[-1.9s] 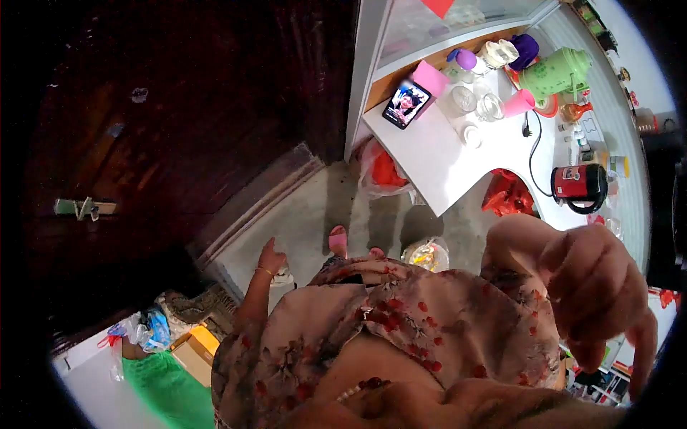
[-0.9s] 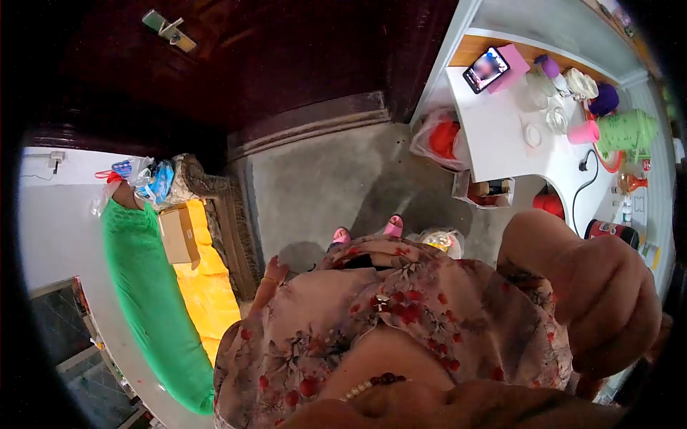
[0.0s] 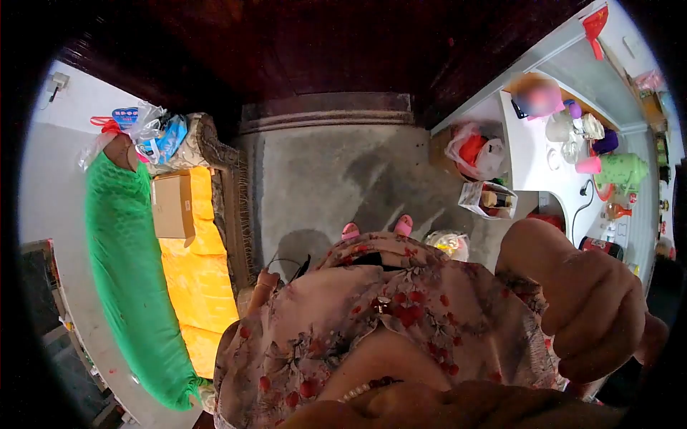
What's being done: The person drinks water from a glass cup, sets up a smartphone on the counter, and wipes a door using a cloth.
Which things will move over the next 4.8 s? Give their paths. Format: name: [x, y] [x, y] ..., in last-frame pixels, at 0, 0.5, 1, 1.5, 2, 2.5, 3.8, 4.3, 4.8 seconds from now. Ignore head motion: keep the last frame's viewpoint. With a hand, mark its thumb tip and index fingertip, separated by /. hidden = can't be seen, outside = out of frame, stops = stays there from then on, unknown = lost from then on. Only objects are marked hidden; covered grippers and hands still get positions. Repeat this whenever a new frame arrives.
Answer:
grey cleaning cloth: hidden hidden hidden hidden hidden [299, 304] [267, 303] [283, 235] [345, 147]
stool with brown cushioned seat: hidden hidden hidden hidden hidden [259, 310] [259, 306] [287, 255] [336, 165]
left hand: [277, 274]/[271, 268] [280, 266]/[274, 258] [278, 263]/[271, 255] [278, 267]/[273, 260] [279, 264]/[272, 257] [295, 285]/[289, 278] [284, 291]/[281, 291] [304, 236]/[303, 236] [368, 153]/[366, 151]
right hand: [564, 394]/[608, 393] [553, 419]/outside [562, 418]/outside [560, 427]/outside outside [482, 235]/[480, 230] [434, 262]/[428, 258] [436, 259]/[434, 259] [438, 274]/[435, 275]

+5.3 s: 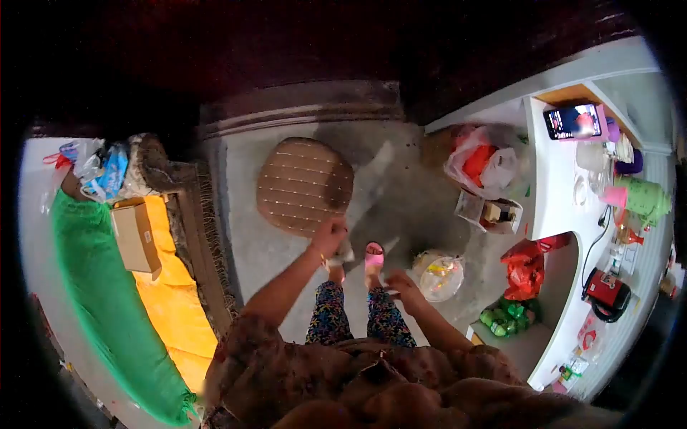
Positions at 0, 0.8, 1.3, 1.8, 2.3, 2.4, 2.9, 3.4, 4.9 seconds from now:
grey cleaning cloth: [342, 251] [270, 286] [253, 314] [354, 158] [379, 34] [366, 31] [227, 20] [126, 85] hidden
left hand: [343, 230]/[345, 221] [254, 298]/[240, 271] [160, 294]/[160, 291] [332, 181]/[349, 135] [310, 123]/[289, 48] [328, 79]/outside [179, 27]/[190, 19] [113, 107]/[115, 97] [240, 107]/[237, 109]
right hand: [393, 283]/[389, 272] [298, 296]/[289, 268] [322, 282]/[322, 251] [348, 186]/[314, 120] [439, 5]/outside [423, 3]/outside outside [139, 31]/[143, 26] [370, 95]/[366, 86]

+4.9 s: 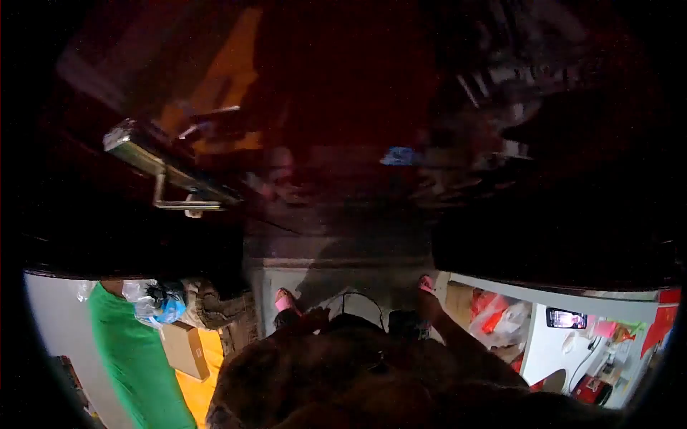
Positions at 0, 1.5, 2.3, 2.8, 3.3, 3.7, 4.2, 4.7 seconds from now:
grey cleaning cloth: hidden [395, 292] [417, 291] [412, 293] [371, 343] [392, 330] [407, 318] [395, 317]
left hand: [305, 303]/[301, 301] [321, 312]/[310, 304] [374, 319]/[370, 301] [355, 315]/[357, 295] [359, 338]/[370, 318] [353, 318]/[346, 311] [369, 305]/[361, 291] [356, 313]/[367, 301]
right hand: [414, 302]/[412, 292] [415, 291]/[414, 283] [419, 294]/[417, 285] [410, 287]/[409, 280] [404, 343]/[393, 333] [452, 311]/[446, 305] [471, 307]/[467, 296] [468, 303]/[465, 290]

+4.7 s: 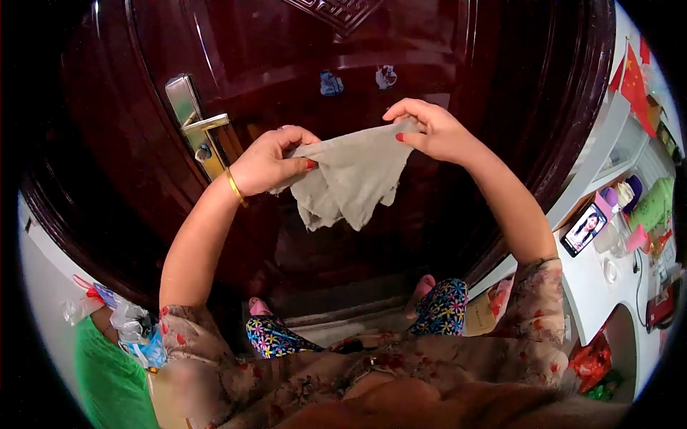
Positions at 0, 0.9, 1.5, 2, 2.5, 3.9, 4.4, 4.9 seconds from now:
grey cleaning cloth: [349, 174] [358, 178] [354, 126] [330, 16] [331, 82] [321, 189] [282, 78] [329, 194]
left hand: [311, 164]/[317, 151] [299, 156]/[302, 151] [325, 123]/[312, 102] outside [329, 91]/[313, 65] [320, 200]/[307, 187] [270, 58]/[249, 41] [329, 207]/[318, 188]
right hand: [402, 134]/[391, 122] [410, 130]/[400, 128] [386, 126]/[401, 100] outside [337, 86]/[334, 58] [332, 198]/[334, 196] [266, 46]/[258, 23] [335, 197]/[327, 182]

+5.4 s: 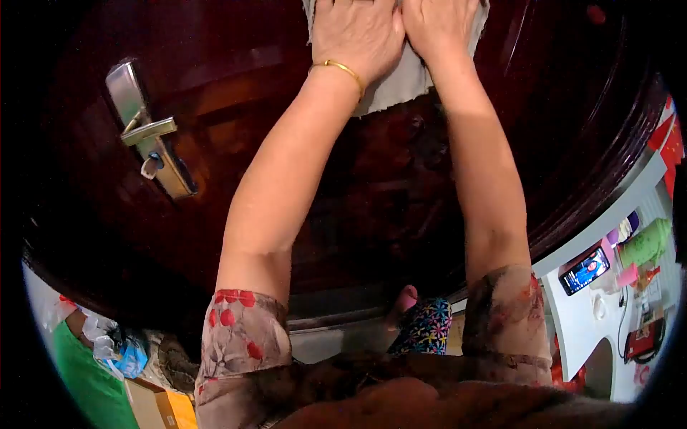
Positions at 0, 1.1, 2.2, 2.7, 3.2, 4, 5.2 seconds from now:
grey cleaning cloth: [397, 43] [470, 56] [334, 90] [328, 191] [308, 182] [293, 194] [299, 194]
left hand: [394, 11]/outside [475, 26]/outside [318, 62]/[301, 19] [316, 199]/[311, 181] [308, 194]/[292, 169] [290, 200]/[274, 179] [297, 199]/[282, 182]
right hand: outside [484, 10]/outside [333, 46]/[337, 0] [327, 189]/[324, 168] [314, 187]/[314, 154] [291, 195]/[282, 171] [303, 193]/[300, 169]

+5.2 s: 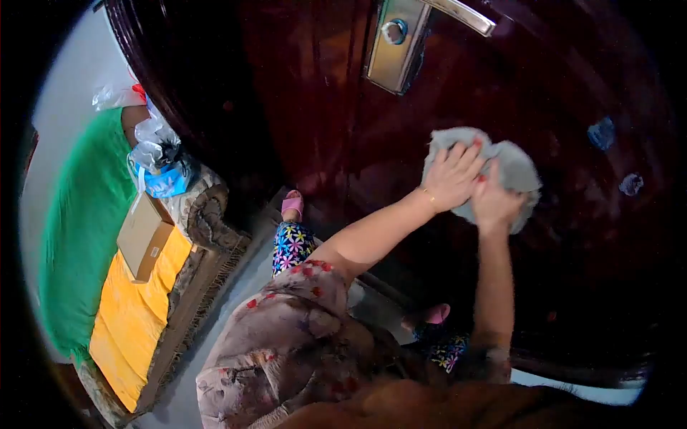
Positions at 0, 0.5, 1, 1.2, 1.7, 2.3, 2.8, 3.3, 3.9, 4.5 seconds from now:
grey cleaning cloth: [482, 177] [493, 188] [557, 173] [509, 193] [500, 196] [555, 170] [470, 199] [517, 102] [497, 200] [610, 200]
left hand: [477, 180]/[480, 156] [480, 196]/[486, 170] [580, 129]/[596, 99] [501, 195]/[507, 178] [492, 205]/[497, 177] [558, 162]/[564, 137] [461, 208]/[464, 178] [500, 88]/[488, 56] [490, 211]/[488, 179] [615, 178]/[625, 156]
right hand: [484, 179]/[497, 158] [489, 204]/[510, 179] [588, 141]/[609, 116] [507, 193]/[526, 175] [498, 207]/[520, 191] [555, 170]/[572, 155] [466, 214]/[477, 193] [502, 93]/[502, 70] [486, 216]/[498, 197] [611, 195]/[629, 191]

